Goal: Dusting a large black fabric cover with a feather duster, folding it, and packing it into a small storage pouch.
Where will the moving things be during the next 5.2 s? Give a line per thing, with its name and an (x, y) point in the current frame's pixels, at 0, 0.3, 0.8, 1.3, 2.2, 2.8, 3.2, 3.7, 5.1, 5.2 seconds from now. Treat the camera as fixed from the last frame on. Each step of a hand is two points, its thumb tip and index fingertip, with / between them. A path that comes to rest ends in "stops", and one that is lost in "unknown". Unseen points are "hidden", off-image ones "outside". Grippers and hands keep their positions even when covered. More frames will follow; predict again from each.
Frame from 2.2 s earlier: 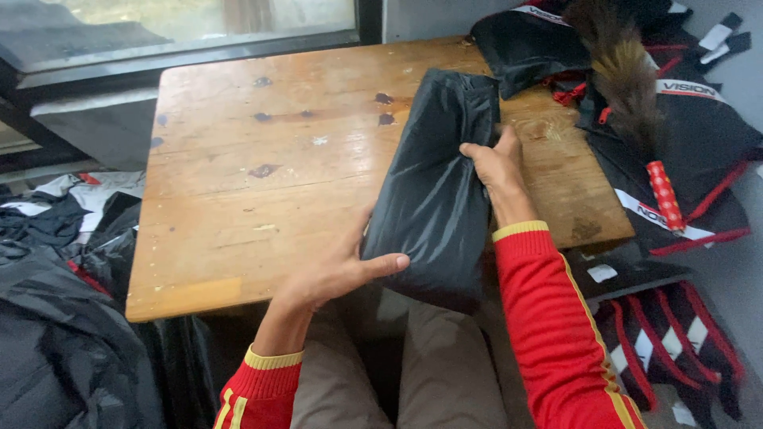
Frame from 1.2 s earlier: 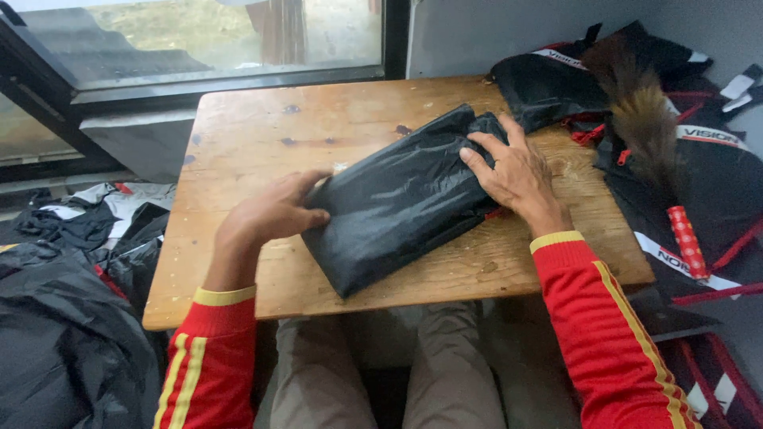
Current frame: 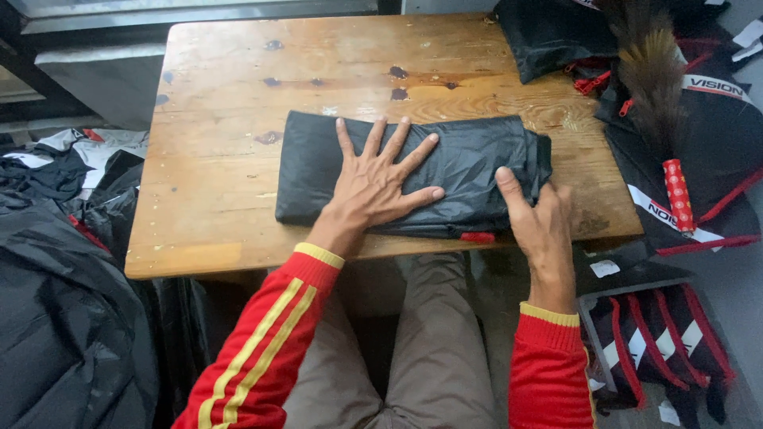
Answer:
folded black fabric cover: (414, 176) (383, 168) (353, 178) (362, 244) (366, 202) (364, 195) (361, 198) (362, 201) (371, 160) (369, 162)
left hand: (443, 195)/(437, 138) (386, 185)/(407, 113) (377, 289)/(374, 211) (328, 293)/(331, 264) (333, 267)/(297, 209) (328, 223)/(322, 247) (340, 227)/(324, 249) (347, 232)/(358, 198) (345, 132)/(300, 123) (337, 138)/(308, 122)
right hand: (502, 167)/(533, 178) (483, 281)/(488, 265) (435, 208)/(438, 171) (447, 327)/(487, 245) (414, 250)/(429, 268) (396, 274)/(432, 209) (420, 244)/(385, 240) (411, 263)/(391, 234) (334, 113)/(368, 116) (331, 126)/(370, 128)

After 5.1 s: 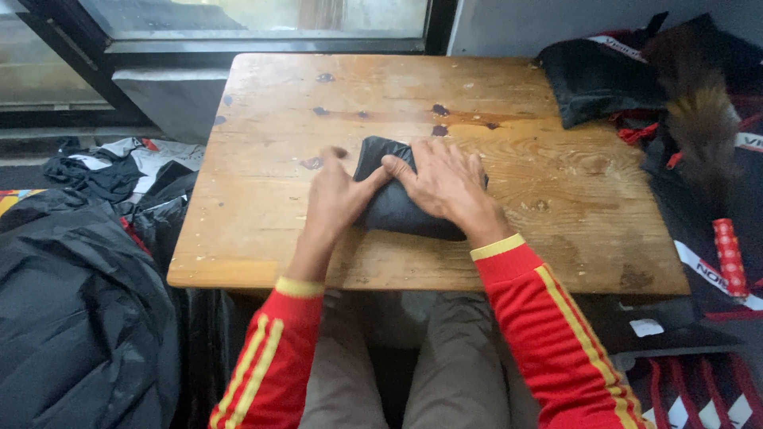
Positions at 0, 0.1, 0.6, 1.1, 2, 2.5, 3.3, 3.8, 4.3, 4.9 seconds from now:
folded black fabric cover: (411, 193) (410, 195) (399, 188) (406, 199) (432, 221) (438, 216) (449, 224) (510, 241) (606, 220) (600, 222)
left hand: (389, 165)/(345, 152) (381, 170)/(354, 153) (411, 190)/(368, 178) (416, 206)/(398, 177) (412, 227)/(403, 188) (453, 261)/(416, 184) (448, 288)/(428, 197) (479, 304)/(478, 216) (598, 121)/(591, 149) (596, 92)/(587, 60)
right hand: (383, 148)/(412, 151) (379, 159)/(412, 161) (425, 150)/(440, 171) (444, 179)/(445, 148) (496, 183)/(469, 209) (500, 178)/(477, 217) (501, 196)/(468, 183) (573, 318)/(508, 200) (611, 222)/(629, 193) (603, 222)/(602, 212)

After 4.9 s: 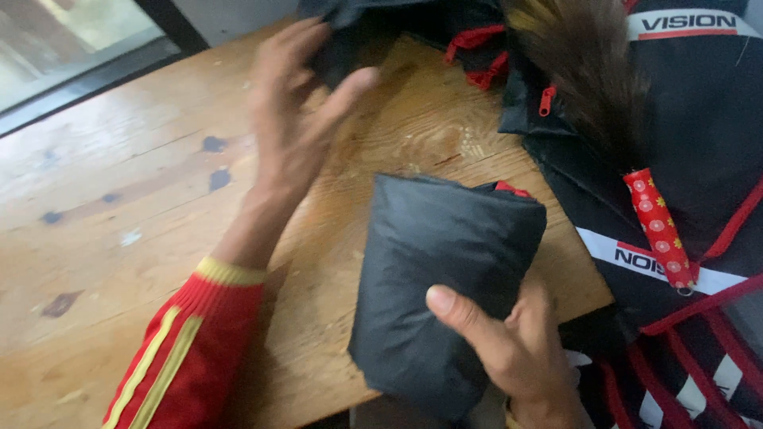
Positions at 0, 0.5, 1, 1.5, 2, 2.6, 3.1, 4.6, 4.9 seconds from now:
folded black fabric cover: (444, 286) (427, 289) (385, 305) outside outside outside outside outside outside
black pouch with red zipper: (364, 26) (112, 333) outside outside outside outside outside outside outside
left hand: (368, 78)/(328, 29) (10, 407)/outside outside outside outside outside outside outside outside
right hand: (440, 295)/(450, 257) (423, 302)/(436, 243) (374, 319)/(396, 259) outside outside outside outside outside outside

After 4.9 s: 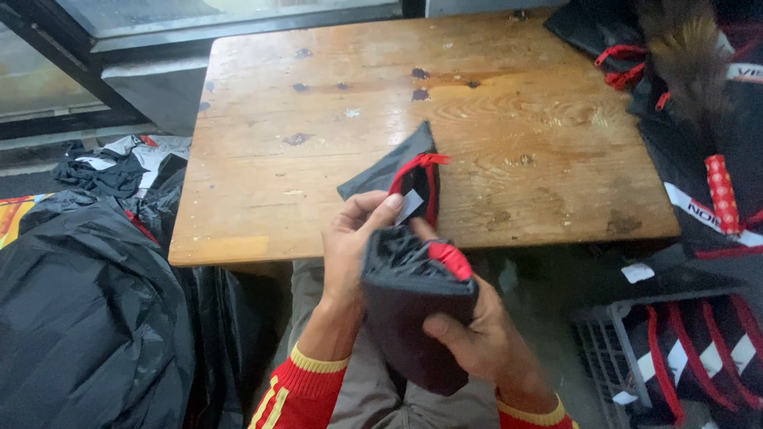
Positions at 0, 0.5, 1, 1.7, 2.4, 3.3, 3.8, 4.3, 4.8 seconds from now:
folded black fabric cover: (417, 304) (457, 286) (473, 262) (474, 253) hidden hidden hidden (426, 210) (413, 210)
black pouch with red zipper: (399, 176) (378, 162) (439, 170) (452, 155) (449, 180) (468, 153) (446, 154) (421, 168) (413, 171)
left hand: (394, 200)/(391, 201) (412, 212)/(408, 203) (427, 207)/(434, 202) (466, 238)/(462, 231) (486, 277)/(488, 271) (442, 224)/(439, 113) (435, 238)/(400, 125) (412, 221)/(402, 161) (395, 194)/(388, 175)
right hand: (424, 317)/(414, 238) (466, 284)/(456, 242) (470, 283)/(495, 247) (464, 280)/(489, 257) (494, 247)/(525, 216) (482, 235)/(499, 145) (434, 206)/(487, 151) (451, 196)/(459, 155) (430, 192)/(439, 163)

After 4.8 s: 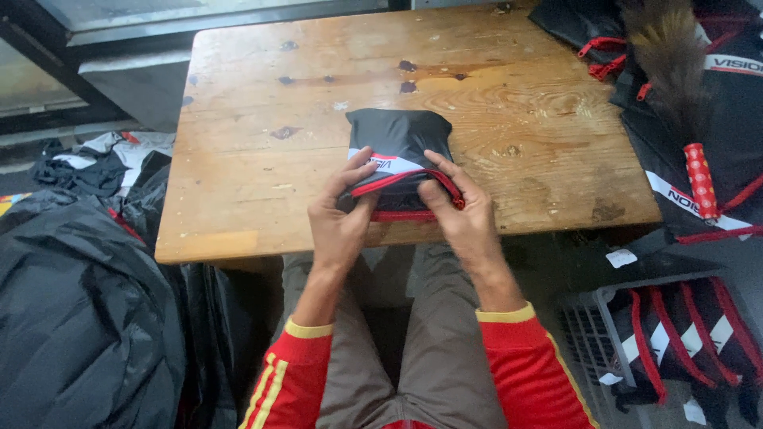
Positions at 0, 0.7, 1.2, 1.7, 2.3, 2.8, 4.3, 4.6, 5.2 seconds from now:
folded black fabric cover: (403, 200) (401, 198) (386, 197) (405, 225) (398, 256) (361, 346) (411, 143) (423, 150) (429, 145)
black pouch with red zipper: (402, 161) (402, 154) (396, 152) (387, 212) (379, 316) (369, 386) (366, 151) (376, 164) (367, 173)
left hand: (384, 185)/(377, 166) (400, 218)/(374, 170) (381, 269)/(343, 190) (366, 258)/(324, 143) (361, 294)/(359, 225) (345, 362)/(368, 332) (380, 190)/(386, 161) (392, 192)/(385, 153) (397, 187)/(398, 170)
right hand: (420, 181)/(428, 152) (423, 170)/(430, 154) (414, 180)/(420, 154) (456, 199)/(454, 189) (410, 307)/(412, 247) (379, 386)/(376, 366) (397, 222)/(412, 169) (404, 206)/(374, 194) (434, 177)/(419, 161)

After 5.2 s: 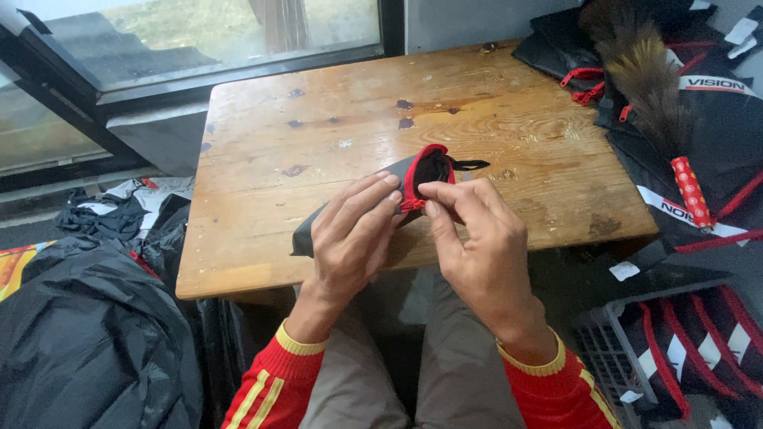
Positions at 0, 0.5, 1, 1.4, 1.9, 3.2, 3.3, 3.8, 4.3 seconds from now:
black pouch with red zipper: (376, 200) (375, 214) (374, 214) (379, 206) (376, 209) (436, 185) (435, 192) (424, 190) (422, 188)
feather duster with red handle: (653, 105) (653, 105) (653, 105) (653, 105) (653, 105) (490, 223) (500, 143) (455, 182) (476, 101)
left hand: (403, 212)/(403, 197) (359, 239)/(353, 227) (423, 286)/(411, 276) (379, 211)/(370, 175) (363, 218)/(331, 177) (381, 250)/(361, 235) (392, 240)/(381, 232) (387, 238)/(376, 233) (375, 202)/(361, 191)
right hand: (436, 201)/(421, 188) (442, 179)/(434, 173) (452, 168)/(453, 160) (362, 224)/(382, 180) (410, 219)/(402, 184) (599, 243)/(576, 212) (600, 192)/(584, 172) (565, 195)/(549, 176) (524, 176)/(545, 157)

